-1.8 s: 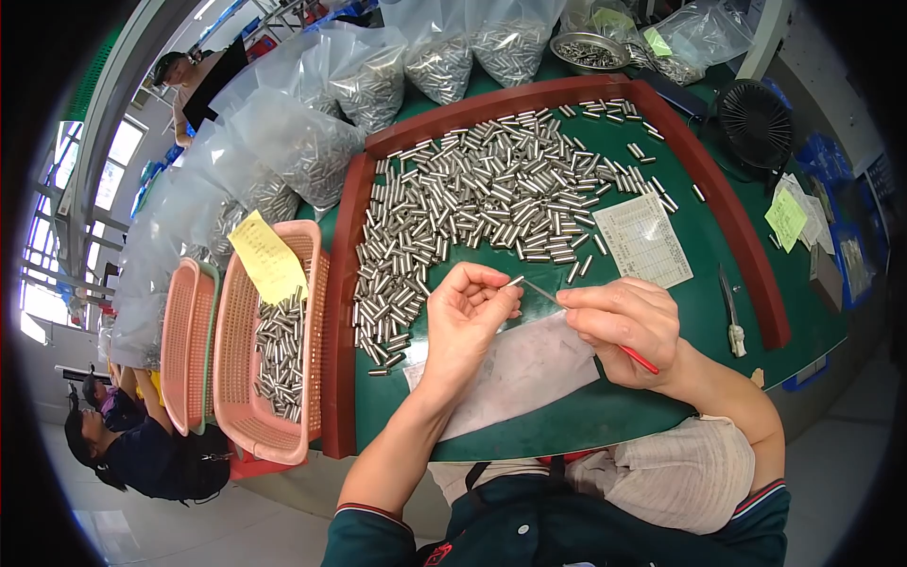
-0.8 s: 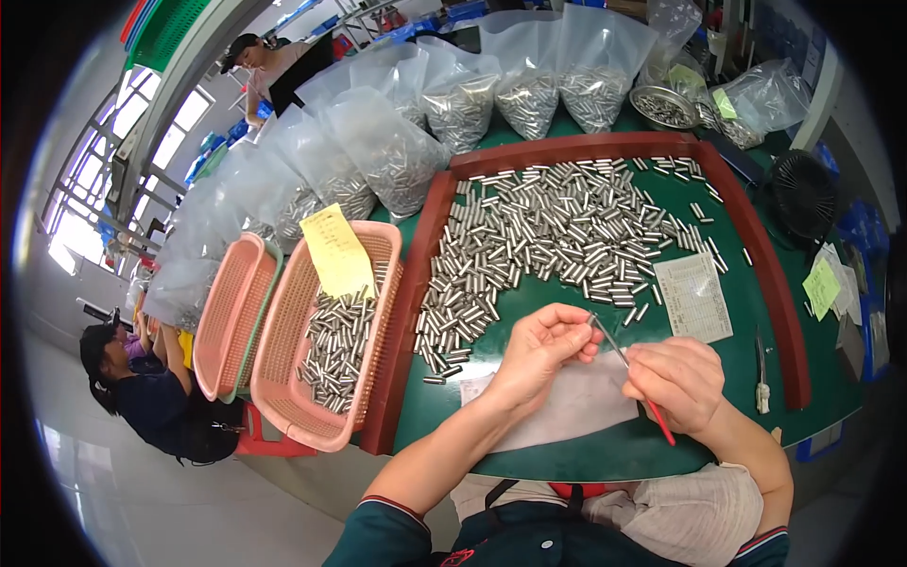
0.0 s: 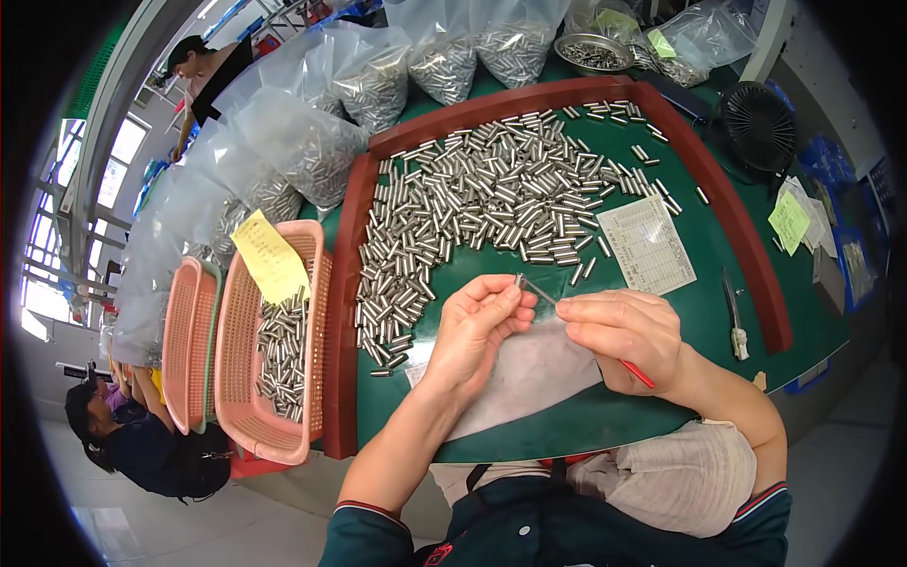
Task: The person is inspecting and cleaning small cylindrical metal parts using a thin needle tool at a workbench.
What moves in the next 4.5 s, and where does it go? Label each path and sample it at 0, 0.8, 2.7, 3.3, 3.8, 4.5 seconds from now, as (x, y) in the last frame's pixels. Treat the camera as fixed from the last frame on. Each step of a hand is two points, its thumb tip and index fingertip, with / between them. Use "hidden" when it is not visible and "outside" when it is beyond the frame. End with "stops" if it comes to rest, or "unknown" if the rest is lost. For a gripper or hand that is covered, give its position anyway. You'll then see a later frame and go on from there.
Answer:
left hand: (509, 290)/(517, 283) (517, 295)/(509, 283) (518, 297)/(521, 290) (513, 289)/(517, 284) (528, 302)/(510, 292) (519, 294)/(515, 287)
right hand: (577, 333)/(573, 327) (570, 353)/(588, 330) (571, 337)/(569, 319) (586, 348)/(582, 342) (583, 360)/(575, 341) (566, 352)/(558, 337)

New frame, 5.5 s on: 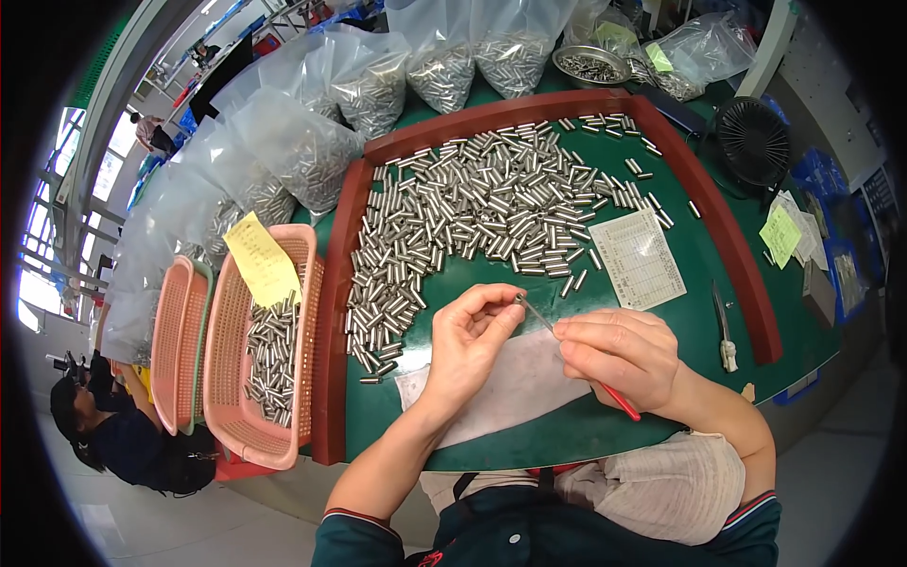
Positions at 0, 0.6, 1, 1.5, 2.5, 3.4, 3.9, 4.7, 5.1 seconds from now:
red-handled needle file: (578, 356) (591, 355) (600, 356) (587, 359) (591, 364) (592, 367) (528, 400) (540, 397) (552, 358)
small metal cylinder: (517, 301) (523, 302) (515, 297) (521, 300) (518, 306) (526, 315) (480, 282) (477, 269) (492, 278)
left hand: (514, 311)/(517, 293) (517, 313)/(512, 301) (510, 309)/(506, 297) (517, 314)/(514, 301) (505, 301)/(522, 304) (517, 310)/(528, 318) (472, 277)/(486, 279) (467, 270)/(481, 270) (482, 279)/(493, 278)
right hand: (552, 367)/(565, 347) (565, 355)/(574, 338) (569, 375)/(587, 353) (560, 369)/(573, 349) (562, 364)/(575, 351) (559, 376)/(581, 354) (540, 358)/(576, 356) (547, 393)/(533, 379) (557, 358)/(559, 348)

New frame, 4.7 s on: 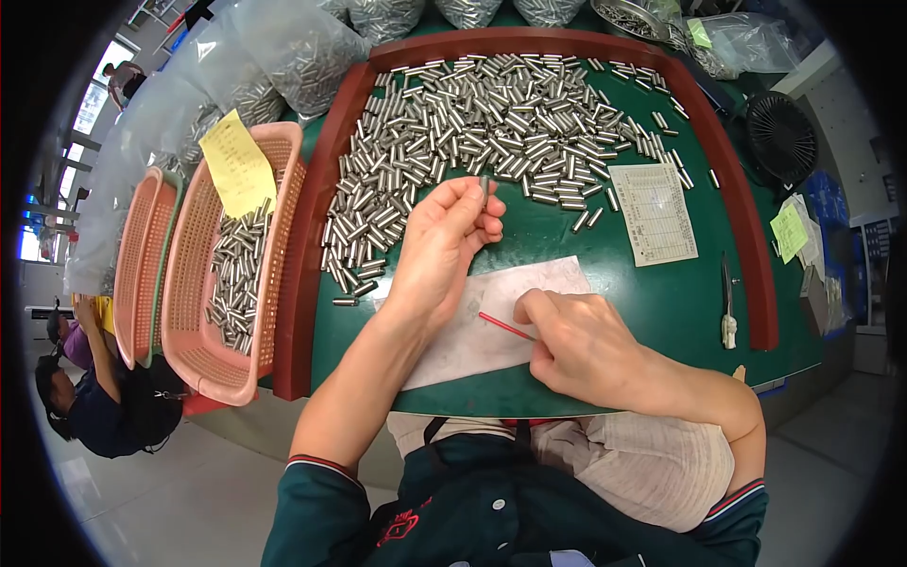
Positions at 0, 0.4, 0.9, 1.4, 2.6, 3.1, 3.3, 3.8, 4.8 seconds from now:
red-handled needle file: (540, 342) (560, 299) (615, 250) (633, 216) (636, 285) (646, 257) (629, 288) (652, 274) (685, 241)
small metal cylinder: (485, 189) (499, 202) (499, 205) (522, 227) (534, 239) (526, 232) (526, 226) (513, 228) (525, 240)
left hand: (474, 188)/(488, 191) (489, 201)/(501, 202) (488, 203)/(501, 206) (514, 224)/(522, 227) (522, 236)/(536, 243) (519, 230)/(529, 235) (516, 223)/(530, 228) (500, 229)/(505, 218) (515, 242)/(510, 235)
right hand: (544, 338)/(532, 321) (561, 301)/(565, 289) (608, 250)/(599, 243) (645, 192)/(640, 191) (598, 290)/(634, 284) (621, 261)/(639, 254) (617, 289)/(620, 298) (629, 299)/(658, 284) (643, 233)/(675, 228)

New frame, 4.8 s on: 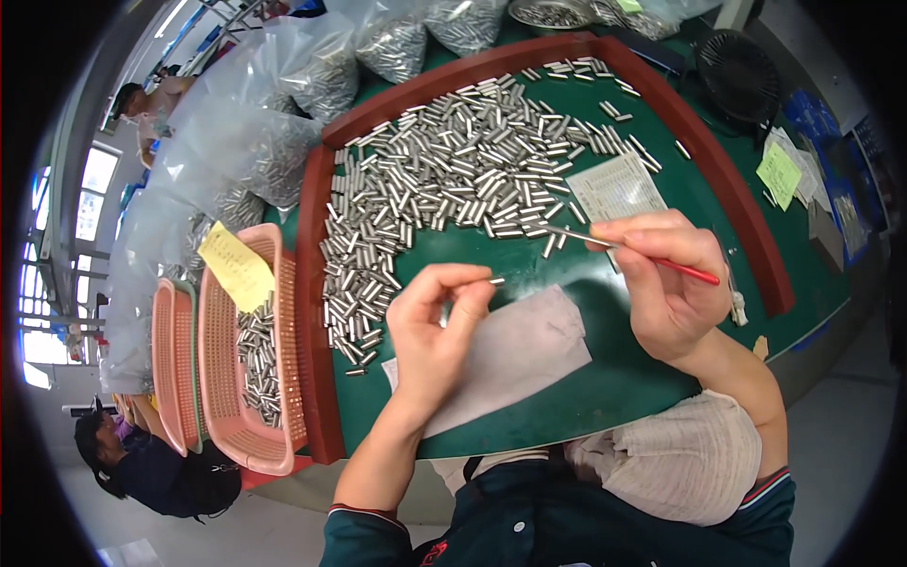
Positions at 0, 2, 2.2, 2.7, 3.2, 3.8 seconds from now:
red-handled needle file: (631, 251) (581, 269) (584, 269) (587, 268) (576, 291) (570, 282)
small metal cylinder: (495, 281) (450, 259) (455, 257) (455, 257) (473, 270) (480, 273)
left hand: (485, 285)/(480, 279) (431, 258)/(446, 236) (438, 259)/(449, 233) (440, 255)/(455, 240) (453, 260)/(454, 265) (466, 265)/(465, 253)
right hand: (596, 248)/(624, 235) (571, 278)/(589, 263) (574, 276)/(592, 264) (580, 275)/(600, 262) (561, 302)/(583, 288) (564, 286)/(579, 274)

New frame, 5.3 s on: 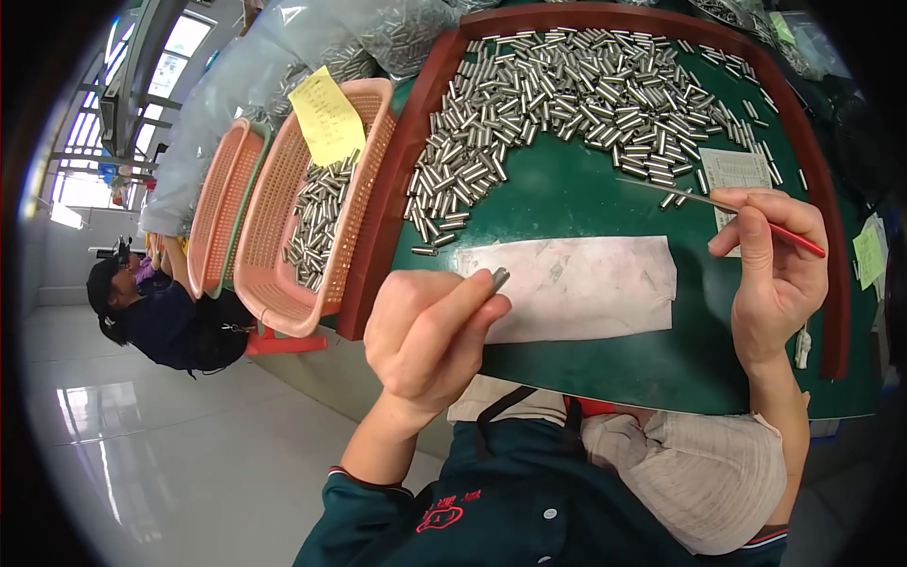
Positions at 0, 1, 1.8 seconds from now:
red-handled needle file: (727, 208) (726, 180) (741, 174)
small metal cylinder: (496, 281) (473, 389) (477, 383)
left hand: (498, 281)/(487, 269) (458, 387)/(472, 386) (463, 383)/(475, 381)
right hand: (737, 212)/(747, 200) (776, 186)/(746, 176) (777, 180)/(747, 171)

